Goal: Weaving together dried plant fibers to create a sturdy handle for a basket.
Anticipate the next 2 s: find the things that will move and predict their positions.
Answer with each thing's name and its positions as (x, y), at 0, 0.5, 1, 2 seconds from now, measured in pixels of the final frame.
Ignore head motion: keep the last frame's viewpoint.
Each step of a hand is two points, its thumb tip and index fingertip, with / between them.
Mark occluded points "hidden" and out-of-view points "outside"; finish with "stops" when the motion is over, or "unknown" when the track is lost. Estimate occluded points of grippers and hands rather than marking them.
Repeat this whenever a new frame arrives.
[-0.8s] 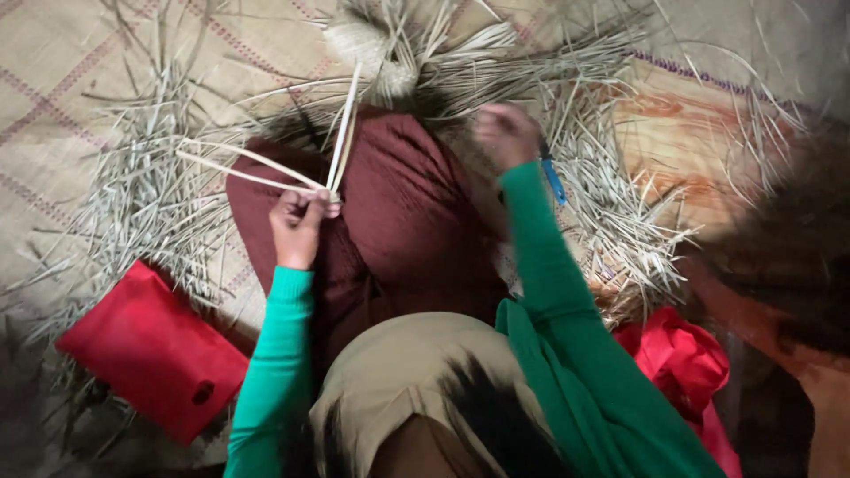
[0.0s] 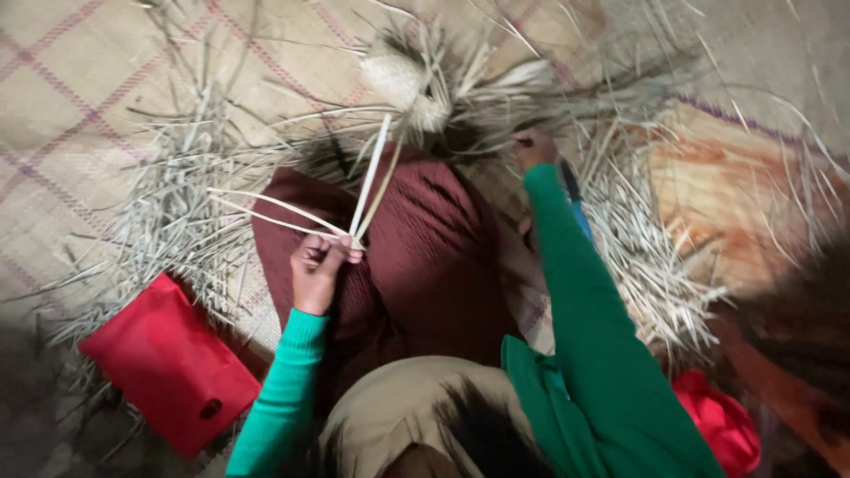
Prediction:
small unfinished woven basket with loose fiber ends: (408, 85) (412, 81) (400, 35) (400, 35)
right hand: (519, 143)/(518, 138) (426, 119)/(460, 106) (516, 72)/(514, 70) (613, 88)/(613, 96)

